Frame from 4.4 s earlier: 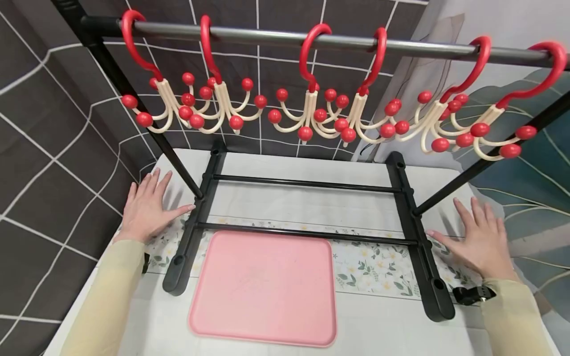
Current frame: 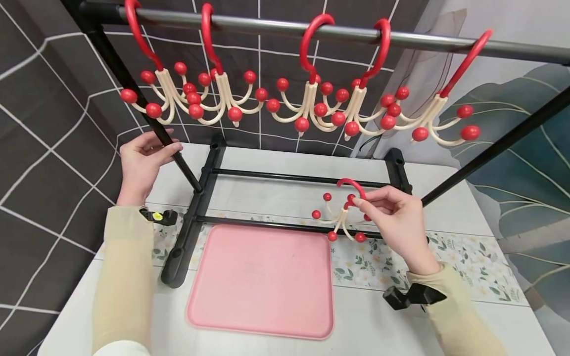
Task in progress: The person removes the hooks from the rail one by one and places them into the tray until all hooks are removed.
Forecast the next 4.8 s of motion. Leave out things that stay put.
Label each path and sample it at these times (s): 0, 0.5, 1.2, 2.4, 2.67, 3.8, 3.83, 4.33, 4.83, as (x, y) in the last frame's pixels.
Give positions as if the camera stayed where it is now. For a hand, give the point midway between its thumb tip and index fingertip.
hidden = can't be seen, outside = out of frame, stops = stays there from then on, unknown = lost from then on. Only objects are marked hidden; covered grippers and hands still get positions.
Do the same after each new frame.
red and cream multi-prong hook: (344, 215) (308, 224) (237, 250) (229, 247) stops
red and cream multi-prong hook: (435, 107) (435, 107) (435, 107) (435, 107) (435, 107) (436, 106) (436, 106) (448, 101) (477, 107)
right hand: (364, 200) (325, 211) (247, 240) (296, 196) (357, 174) (482, 57) (483, 57) (512, 47) (547, 60)

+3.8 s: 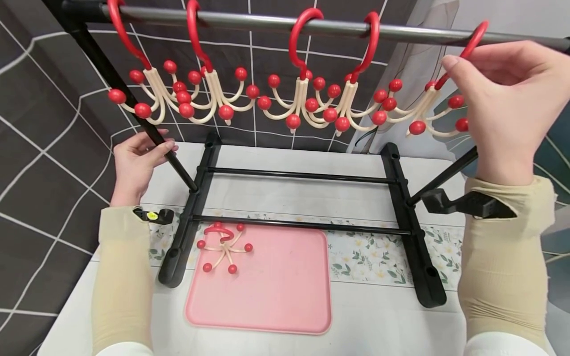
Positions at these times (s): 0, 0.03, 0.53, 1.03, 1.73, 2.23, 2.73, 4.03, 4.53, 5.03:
red and cream multi-prong hook: (427, 100) (428, 100) (440, 94) (469, 100) (394, 175) (324, 218) (283, 247) (261, 251) stops
right hand: (471, 50) (472, 49) (501, 39) (536, 52) (435, 151) (347, 205) (296, 239) (313, 196) (401, 87) (370, 53)

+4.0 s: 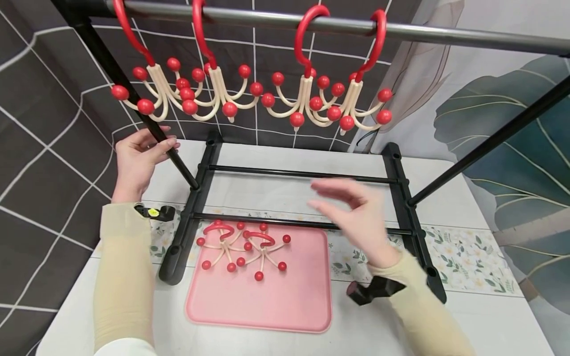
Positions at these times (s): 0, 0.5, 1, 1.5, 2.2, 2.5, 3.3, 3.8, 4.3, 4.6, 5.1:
red and cream multi-prong hook: (354, 93) (354, 93) (354, 93) (354, 94) (364, 87) (378, 80) (401, 103) (376, 144) (348, 184) (332, 207) (313, 237)
right hand: (316, 196) (409, 86) (377, 52) (384, 49) (405, 40) (428, 31) (458, 62) (414, 116) (372, 168) (353, 193) (332, 227)

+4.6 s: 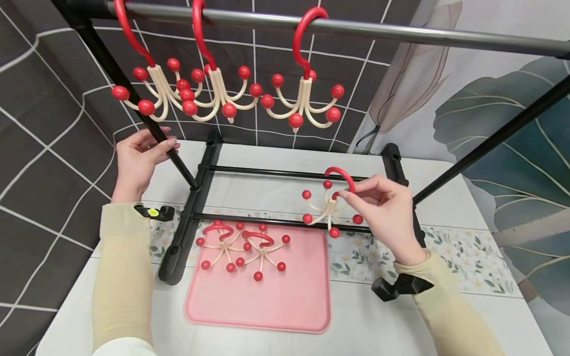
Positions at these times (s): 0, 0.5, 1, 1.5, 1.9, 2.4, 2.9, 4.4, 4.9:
red and cream multi-prong hook: (330, 207) (312, 236) (304, 246) (300, 251) stops
right hand: (352, 193) (331, 226) (322, 238) (315, 242) (314, 245) (314, 247) (328, 218) (328, 56) (304, 65)

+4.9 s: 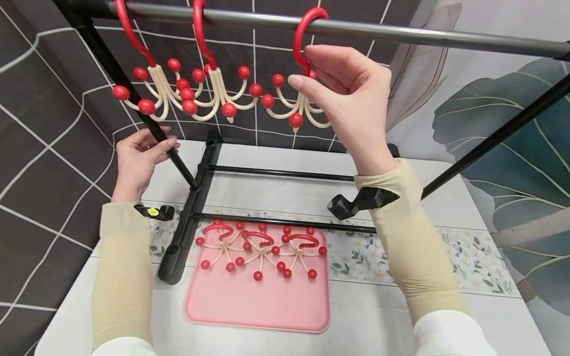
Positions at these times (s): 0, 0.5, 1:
red and cream multi-prong hook: (303, 97) (303, 98) (319, 93)
right hand: (304, 65) (300, 62) (327, 51)

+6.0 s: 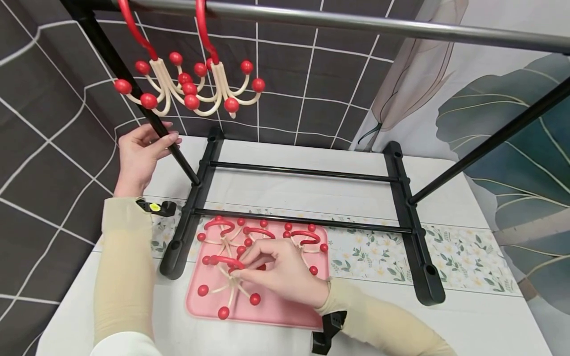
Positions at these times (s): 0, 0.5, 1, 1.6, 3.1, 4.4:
right hand: (240, 273) (231, 278) (226, 282) (228, 283) (250, 101) (212, 36)

